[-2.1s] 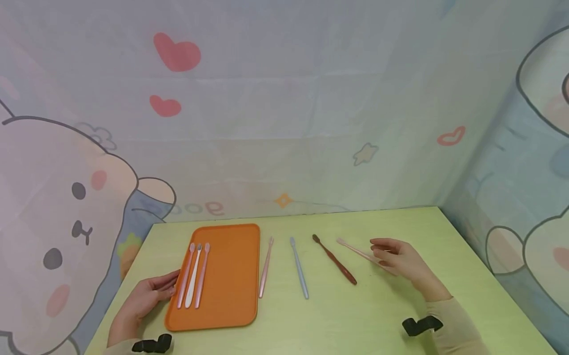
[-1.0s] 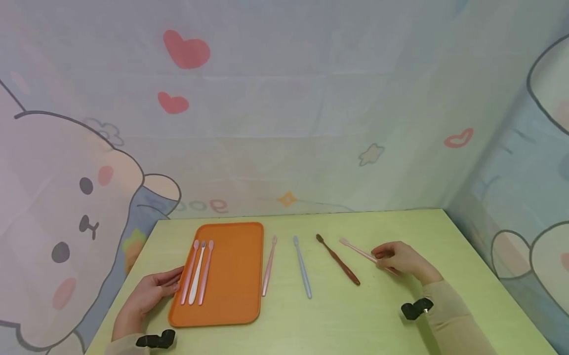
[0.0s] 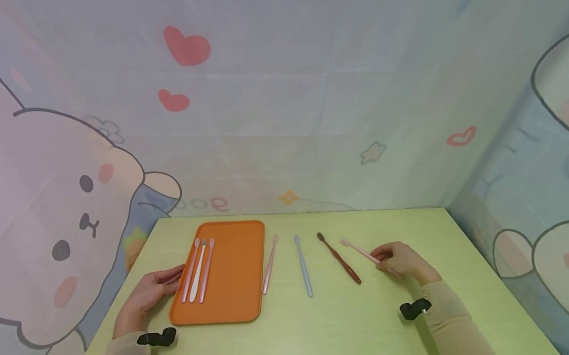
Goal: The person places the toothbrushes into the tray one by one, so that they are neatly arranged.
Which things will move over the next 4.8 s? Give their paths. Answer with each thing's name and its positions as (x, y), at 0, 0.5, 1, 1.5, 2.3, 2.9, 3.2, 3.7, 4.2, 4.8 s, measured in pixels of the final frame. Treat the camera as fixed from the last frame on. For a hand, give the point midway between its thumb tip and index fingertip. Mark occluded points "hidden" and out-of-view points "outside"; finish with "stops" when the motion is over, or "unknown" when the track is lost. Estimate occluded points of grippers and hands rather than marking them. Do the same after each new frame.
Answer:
pink toothbrush: (372, 258) (373, 260) (373, 259) (367, 256) (347, 262) (328, 264) (316, 262) (280, 265) (252, 268) (238, 268)
right hand: (366, 257) (368, 259) (368, 259) (360, 254) (340, 257) (323, 261) (311, 258) (278, 260) (252, 265) (237, 264)

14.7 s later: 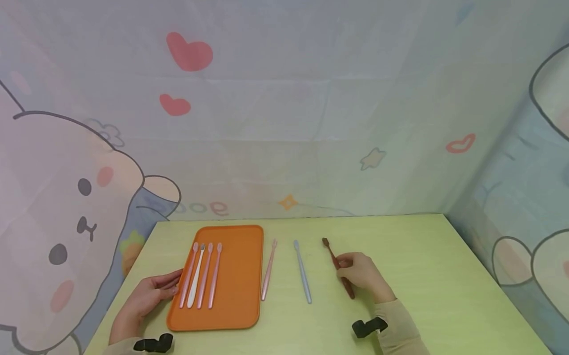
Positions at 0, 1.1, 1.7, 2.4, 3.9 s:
brown toothbrush: (338, 267) (337, 268) (320, 265) (286, 265) (236, 274)
right hand: (332, 260) (330, 258) (314, 257) (281, 255) (236, 262)

